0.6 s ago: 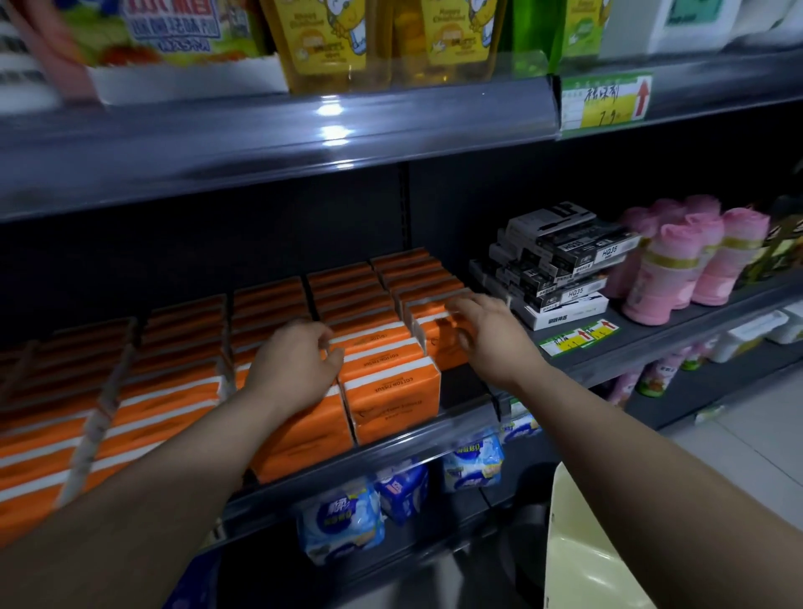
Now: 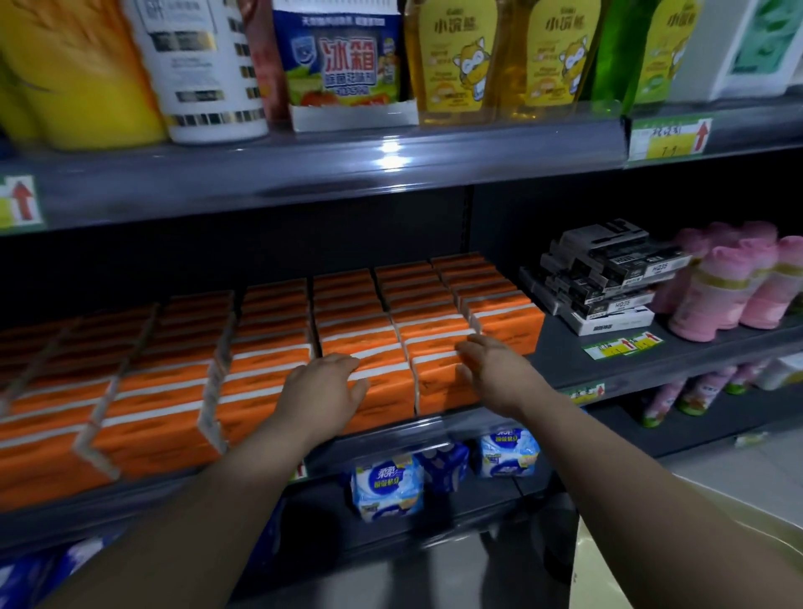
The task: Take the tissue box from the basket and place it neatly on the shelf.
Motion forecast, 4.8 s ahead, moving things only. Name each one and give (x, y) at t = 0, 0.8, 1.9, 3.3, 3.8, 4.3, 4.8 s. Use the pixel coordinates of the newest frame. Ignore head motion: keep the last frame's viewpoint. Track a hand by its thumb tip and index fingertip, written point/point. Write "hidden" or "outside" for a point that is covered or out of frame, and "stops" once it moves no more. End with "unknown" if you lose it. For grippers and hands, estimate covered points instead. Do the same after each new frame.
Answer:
left hand: (368, 375)/(359, 350) (332, 358)/(327, 339) outside (243, 349)/(245, 335) (236, 355)/(231, 339) (219, 389)/(220, 365) (225, 380)/(230, 361)
right hand: (457, 364)/(456, 342) (428, 330)/(430, 307) (255, 575)/(273, 476) (297, 345)/(296, 337) (295, 351)/(301, 335) (331, 379)/(337, 349) (352, 349)/(354, 326)

